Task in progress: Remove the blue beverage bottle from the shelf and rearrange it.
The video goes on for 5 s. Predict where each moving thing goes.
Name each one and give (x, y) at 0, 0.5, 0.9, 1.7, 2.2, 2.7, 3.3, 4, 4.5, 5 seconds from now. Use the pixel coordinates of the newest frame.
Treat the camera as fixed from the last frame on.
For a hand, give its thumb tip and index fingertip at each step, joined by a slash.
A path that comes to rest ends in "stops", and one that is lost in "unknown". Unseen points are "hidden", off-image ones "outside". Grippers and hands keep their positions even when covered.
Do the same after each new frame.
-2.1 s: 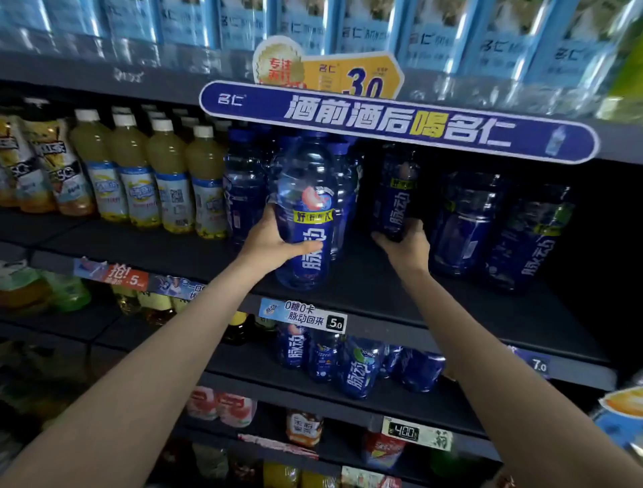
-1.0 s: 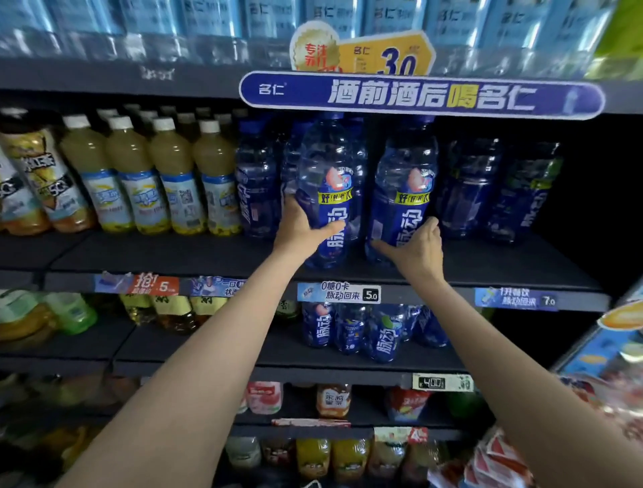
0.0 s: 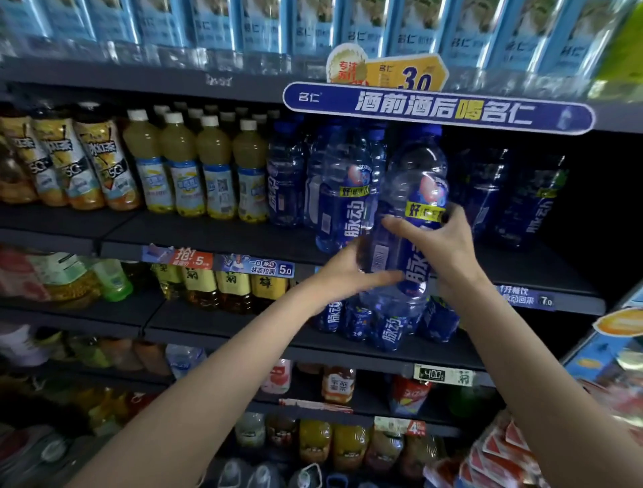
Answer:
large blue Mizone bottle with peach label: (345, 191) (345, 191) (345, 191) (345, 191) (345, 191) (345, 191) (346, 185) (346, 188) (400, 197) (426, 184)
large blue Mizone bottle with peach label: (410, 219) (321, 249) (337, 239) (325, 203) (351, 205) (416, 203) (427, 190) (428, 180) (431, 174) hidden
left hand: (403, 270)/(387, 240) (317, 269)/(315, 273) (324, 294)/(297, 223) (320, 263)/(289, 153) (347, 269)/(319, 209) (338, 239)/(325, 207) (358, 210)/(324, 181) (354, 217)/(325, 187) (400, 235)/(373, 193) (428, 216)/(399, 179)
right hand: (381, 218)/(425, 206) (368, 209)/(344, 236) (325, 223)/(331, 226) (374, 179)/(337, 196) (332, 215)/(380, 169) (381, 226)/(437, 155) (406, 188)/(455, 161) (410, 211)/(440, 204) (456, 208)/(491, 201) (463, 219)/(497, 213)

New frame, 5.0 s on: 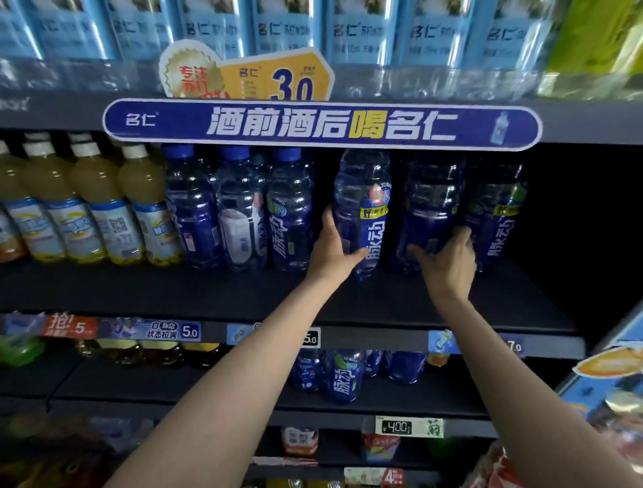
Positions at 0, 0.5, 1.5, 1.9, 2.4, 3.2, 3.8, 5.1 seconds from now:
large blue Mizone bottle with peach label: (362, 209) (370, 208) stops
large blue Mizone bottle with lime label: (493, 213) (493, 213) (484, 212) stops
small blue Mizone bottle with lime label: (290, 211) (290, 211) (290, 211) (290, 211) (258, 230) outside (46, 266) outside
left hand: (368, 248)/(332, 203) (373, 241)/(341, 197) (360, 243)/(341, 208) (264, 261)/(252, 233) (211, 273)/(201, 240) outside (37, 331)/(54, 244) (8, 363)/(70, 335)
right hand: (413, 247)/(452, 236) (399, 244)/(460, 218) (457, 249)/(500, 232) (300, 236)/(328, 203) (246, 253)/(288, 229) (96, 245)/(95, 272) (78, 250)/(146, 232) (62, 249)/(109, 236)

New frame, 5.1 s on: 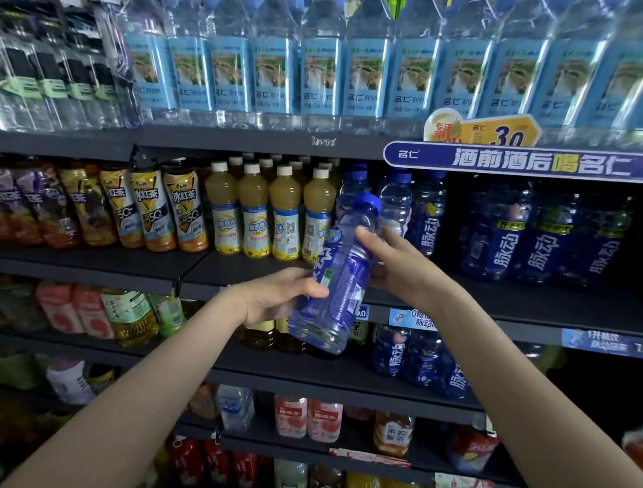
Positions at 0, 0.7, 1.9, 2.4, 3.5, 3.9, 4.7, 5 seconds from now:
small blue Mizone bottle with lime label: (338, 274) (372, 231) (377, 224) (368, 214) (368, 214) (368, 214) (368, 214) (377, 225)
small blue Mizone bottle with lemon label: (427, 214) (427, 214) (432, 233) (426, 243) (390, 247) (370, 221) (426, 242) (436, 238)
left hand: (332, 299)/(342, 291) (375, 271)/(355, 231) (381, 257)/(350, 232) (399, 274)/(392, 268) (375, 293)/(366, 264) (367, 277)/(328, 244) (382, 284)/(361, 228) (386, 273)/(368, 234)
right hand: (352, 232)/(350, 229) (392, 249)/(402, 219) (408, 253)/(447, 242) (418, 242)/(409, 243) (387, 252)/(394, 223) (337, 245)/(381, 212) (408, 248)/(413, 233) (415, 268)/(444, 212)

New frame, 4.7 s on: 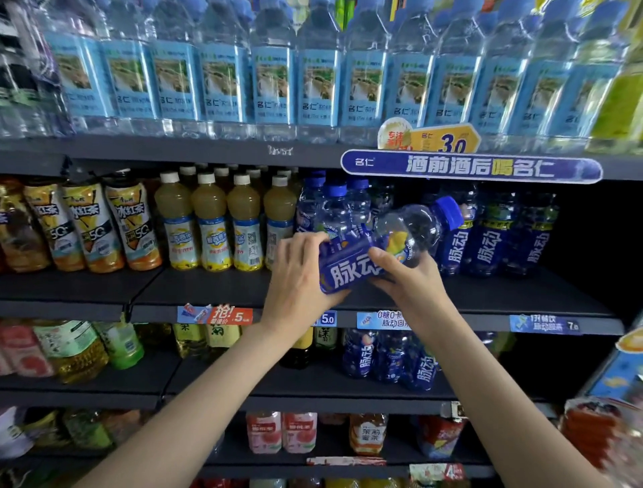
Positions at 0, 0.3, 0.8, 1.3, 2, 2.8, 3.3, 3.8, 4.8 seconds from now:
small blue Mizone bottle with lime label: (334, 213) (339, 234) (340, 233) (339, 234) (335, 227) stops
small blue Mizone bottle with lemon label: (387, 247) (395, 242) (445, 252) (453, 239) stops
small blue Mizone bottle with green fruit label: hidden hidden (384, 210) (384, 210) (380, 213) (395, 242) (358, 240) (391, 244) (380, 261)
left hand: (347, 291)/(323, 236) (351, 278)/(331, 241) (346, 253)/(314, 228) (347, 247)/(313, 222) (347, 250)/(312, 234) (363, 267)/(363, 269) (375, 266)/(348, 201) (373, 304)/(352, 252) (372, 300)/(372, 262)
right hand: (370, 254)/(374, 238) (378, 272)/(401, 217) (426, 256)/(456, 233) (402, 239)/(423, 218) (366, 231)/(386, 228) (377, 238)/(385, 234) (390, 225)/(365, 237) (382, 244)/(406, 230) (361, 273)/(392, 224)

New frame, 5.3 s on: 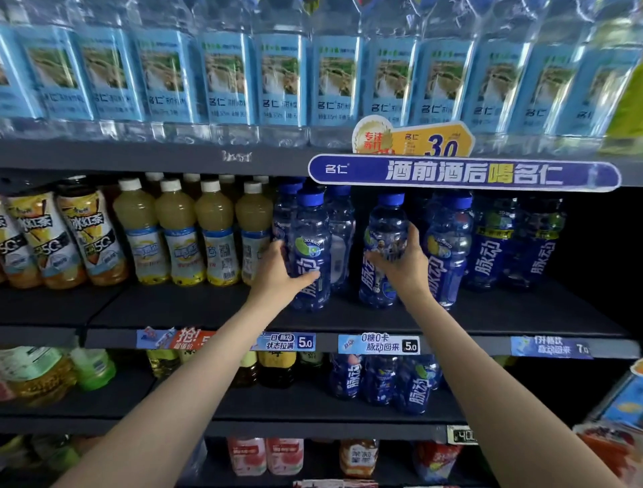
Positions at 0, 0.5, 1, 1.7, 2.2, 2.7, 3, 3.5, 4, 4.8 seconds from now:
small blue Mizone bottle with lime label: (309, 252) (310, 251) (311, 251) (311, 250) (311, 249) (362, 253) (374, 247) (379, 240) (378, 238) (354, 242)
small blue Mizone bottle with lemon label: (447, 252) (447, 252) (447, 252) (391, 245) (375, 229) (382, 208) hidden hidden hidden hidden
small blue Mizone bottle with green fruit label: (383, 251) (371, 234) (368, 223) (368, 223) hidden hidden hidden hidden hidden hidden
small Mizone bottle with white label: (341, 239) (341, 239) (341, 239) (341, 239) (341, 239) (341, 239) (341, 239) (348, 228) (337, 247) (71, 299)
left hand: (317, 268)/(289, 238) (321, 277)/(291, 242) (323, 278)/(293, 246) (323, 278)/(293, 251) (324, 278)/(292, 248) (367, 284)/(339, 251) (342, 279)/(328, 250) (352, 263)/(318, 246) (334, 284)/(330, 272) (199, 288)/(192, 251)
right hand: (365, 251)/(406, 220) (370, 262)/(384, 257) (378, 256)/(386, 232) (376, 266)/(409, 247) (367, 247)/(395, 228) (389, 232)/(381, 236) (368, 268)/(388, 251) (372, 258)/(393, 244) (376, 239)/(395, 231) (274, 239)/(263, 256)

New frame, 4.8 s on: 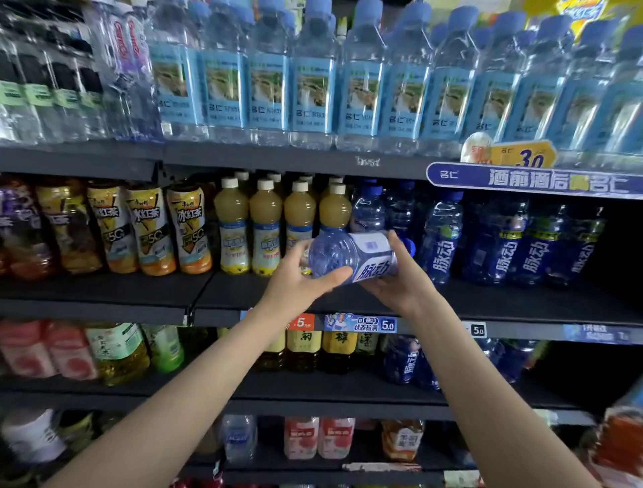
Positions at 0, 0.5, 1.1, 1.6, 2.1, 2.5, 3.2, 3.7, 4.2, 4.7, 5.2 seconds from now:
small blue Mizone bottle with lime label: (441, 239) (441, 239) (441, 239) (444, 233) (453, 236) (463, 236) (454, 232) (464, 231) (447, 237) (429, 236) (434, 237)
small Mizone bottle with white label: (359, 257) (377, 254) (367, 250) (343, 242) (342, 244) (342, 244) (340, 245) (336, 245) (344, 236) (338, 246) (338, 246)
left hand: (346, 267)/(327, 238) (361, 301)/(344, 254) (364, 286)/(353, 254) (355, 268)/(338, 248) (351, 267)/(333, 240) (354, 267)/(333, 240) (353, 266)/(328, 240) (353, 265)/(328, 238) (375, 244)/(361, 221) (433, 256)/(403, 237) (425, 260)/(409, 249)
right hand: (384, 232)/(364, 247) (372, 245)/(396, 239) (347, 249)/(381, 207) (420, 248)/(460, 233) (434, 255)/(467, 240) (445, 256)/(479, 242) (429, 251)/(450, 244) (437, 253)/(465, 246) (433, 252)/(458, 238) (448, 245)/(452, 241) (449, 246)/(450, 231)

